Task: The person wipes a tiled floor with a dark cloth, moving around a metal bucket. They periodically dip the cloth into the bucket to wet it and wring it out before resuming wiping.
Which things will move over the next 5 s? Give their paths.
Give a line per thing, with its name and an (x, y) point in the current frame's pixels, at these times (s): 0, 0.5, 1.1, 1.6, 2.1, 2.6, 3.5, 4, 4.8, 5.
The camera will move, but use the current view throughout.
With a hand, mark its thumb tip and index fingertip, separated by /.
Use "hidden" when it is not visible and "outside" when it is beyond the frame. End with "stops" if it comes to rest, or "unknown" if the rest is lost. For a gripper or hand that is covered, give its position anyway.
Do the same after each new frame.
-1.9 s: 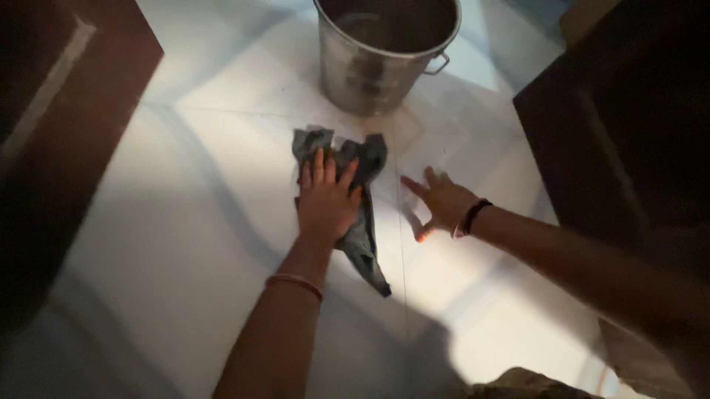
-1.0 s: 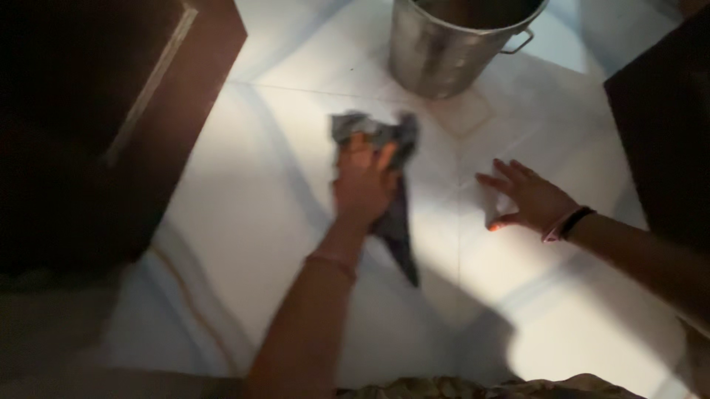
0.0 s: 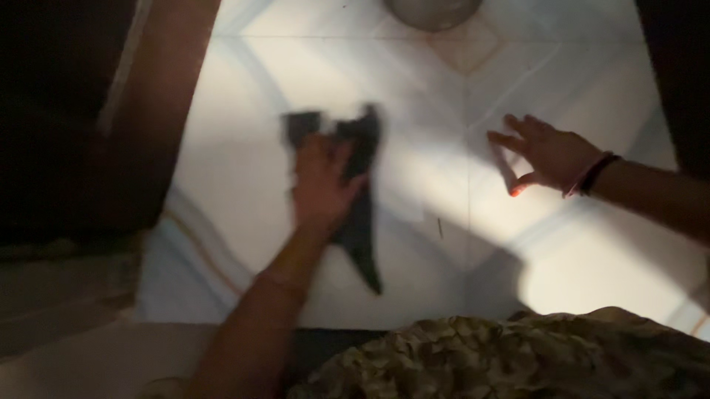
dark grey cloth: (344, 177) (254, 121) (346, 181) (217, 189) (373, 219) (309, 76) (561, 42) (556, 85) (563, 89) (509, 83)
left hand: (361, 184)/(344, 149) (271, 117)/(256, 87) (361, 174)/(340, 142) (221, 186)/(215, 152) (399, 224)/(374, 192) (316, 71)/(298, 45) (586, 42)/(582, 5) (560, 92)/(581, 66) (575, 98)/(586, 69) (519, 86)/(526, 56)
right hand: (513, 197)/(492, 135) (516, 197)/(498, 138) (518, 202)/(497, 137) (517, 197)/(488, 136) (559, 204)/(531, 153) (582, 259)/(578, 182) (595, 253)/(579, 177) (598, 257)/(578, 177) (593, 255)/(582, 172) (589, 248)/(580, 163)

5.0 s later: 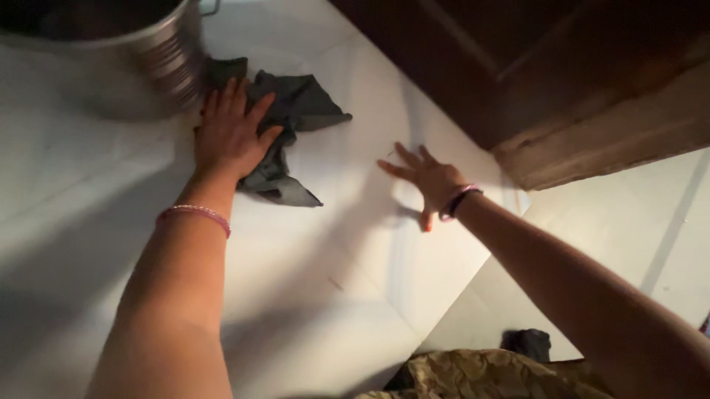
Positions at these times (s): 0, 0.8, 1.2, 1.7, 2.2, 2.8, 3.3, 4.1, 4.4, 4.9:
dark grey cloth: (270, 127) (290, 268) (242, 309) (425, 182) (235, 198) (470, 193) (370, 288) (430, 167) (410, 163) (253, 318)
left hand: (279, 128)/(267, 93) (260, 229)/(255, 209) (100, 248)/(96, 248) (134, 235)/(112, 235) (105, 264)/(94, 262) (116, 254)/(110, 249) (129, 239)/(122, 234) (131, 259)/(115, 250) (120, 262)/(100, 254) (128, 254)/(121, 237)
right hand: (429, 234)/(379, 163) (255, 287)/(262, 214) (224, 392)/(200, 311) (391, 174)/(404, 140) (192, 217)/(196, 174) (452, 183)/(460, 153) (351, 311)/(347, 266) (425, 146)/(441, 124) (379, 172)/(397, 133) outside/(222, 337)

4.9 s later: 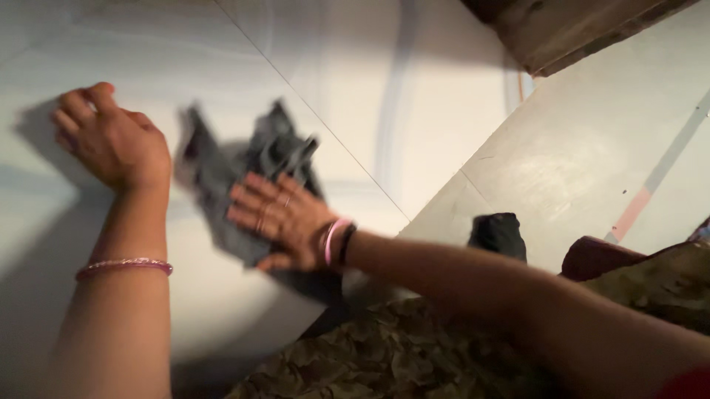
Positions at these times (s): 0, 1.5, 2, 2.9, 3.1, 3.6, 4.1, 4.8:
dark grey cloth: (264, 194) (286, 234) (302, 149) (51, 114) (238, 69) (22, 225) (301, 118) (193, 114)
left hand: (123, 126)/(113, 104) (130, 4)/(151, 26) (311, 128)/(288, 77) (90, 92)/(28, 66) (280, 53)/(250, 18) (49, 192)/outside (332, 112)/(310, 82) (216, 93)/(187, 66)
right hand: (258, 270)/(233, 211) (286, 177)/(263, 180) (364, 114)/(360, 40) (335, 145)/(309, 26) (340, 143)/(305, 35) (370, 113)/(326, 45) (382, 123)/(337, 38) (368, 122)/(335, 36)

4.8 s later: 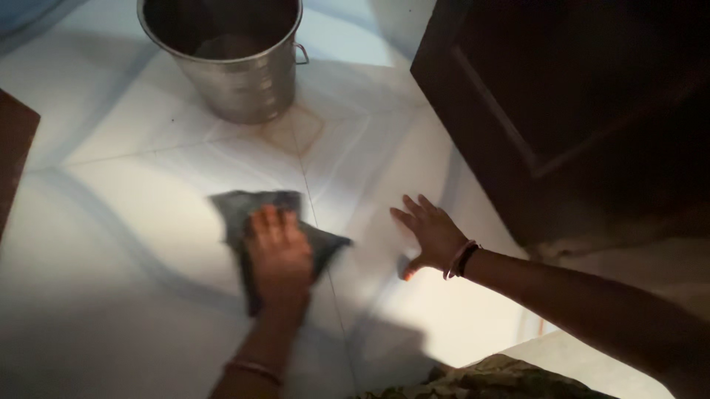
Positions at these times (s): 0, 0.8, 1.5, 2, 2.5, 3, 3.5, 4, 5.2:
dark grey cloth: (275, 244) (227, 197) (230, 198) (362, 162) (259, 191) (352, 212) (234, 221) (291, 216) (423, 195)
left hand: (297, 232)/(285, 211) (260, 189)/(230, 165) (261, 190)/(242, 163) (389, 167)/(375, 135) (281, 189)/(262, 179) (375, 217)/(360, 190) (258, 219)/(242, 199) (307, 203)/(287, 183) (450, 202)/(445, 174)
right hand: (407, 281)/(396, 210) (416, 271)/(413, 197) (414, 275)/(415, 197) (419, 275)/(419, 201) (422, 273)/(428, 201) (430, 278)/(432, 200) (428, 275)/(430, 198) (426, 273)/(424, 198) (489, 246)/(482, 223)

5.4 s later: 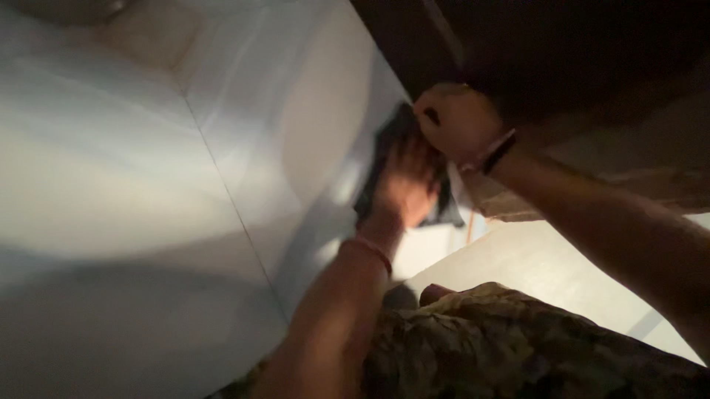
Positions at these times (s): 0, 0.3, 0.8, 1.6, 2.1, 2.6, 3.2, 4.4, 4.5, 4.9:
dark grey cloth: (405, 172) (388, 171) (378, 149) (162, 128) (304, 109) (153, 126) (158, 109) (35, 118) outside outside
left hand: (441, 184)/(439, 149) (408, 190)/(407, 167) (405, 166)/(402, 131) (204, 117)/(177, 85) (329, 120)/(312, 83) (187, 117)/(153, 88) (190, 100)/(148, 56) (81, 116)/(52, 74) (22, 108)/outside outside
right hand: (423, 120)/(422, 111) (414, 149)/(416, 124) (423, 146)/(416, 98) (420, 204)/(392, 137) (413, 211)/(386, 141) (381, 155)/(376, 120) (316, 79)/(333, 41) (295, 81)/(317, 30) (266, 88)/(289, 35) (231, 77)/(246, 23)

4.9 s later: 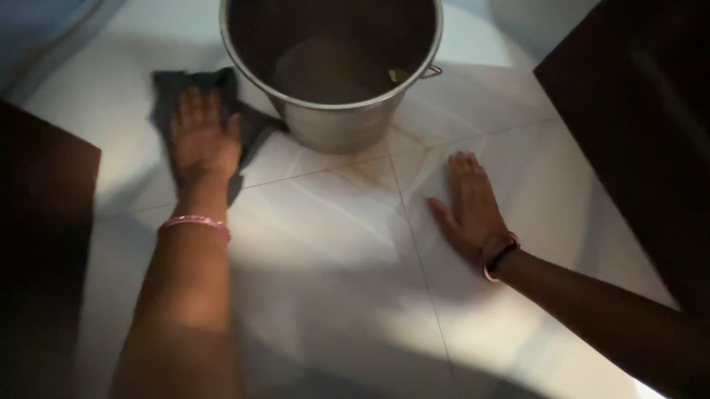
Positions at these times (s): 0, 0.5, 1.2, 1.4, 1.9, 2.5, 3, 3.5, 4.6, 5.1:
dark grey cloth: (207, 124) (310, 210) (324, 258) (321, 255) (291, 244) (421, 283) (225, 277) (362, 200) (352, 236) (375, 125)
metal bucket: (333, 61) (333, 61) (346, 59) (365, 77) (476, 138) (533, 125) stops
left hand: (234, 116)/(207, 89) (341, 210)/(318, 173) (356, 266)/(343, 227) (351, 264)/(339, 226) (320, 238)/(298, 207) (451, 286)/(430, 248) (248, 263)/(222, 240) (388, 204)/(379, 174) (383, 265)/(381, 240) (395, 145)/(396, 124)
right hand: (435, 202)/(457, 156) (421, 201)/(454, 151) (393, 105)/(398, 93) (424, 126)/(421, 107) (558, 196)/(564, 187) (492, 292)/(467, 261) (436, 314)/(406, 240) (449, 323)/(414, 229) (444, 312)/(423, 211) (416, 247)/(425, 207)

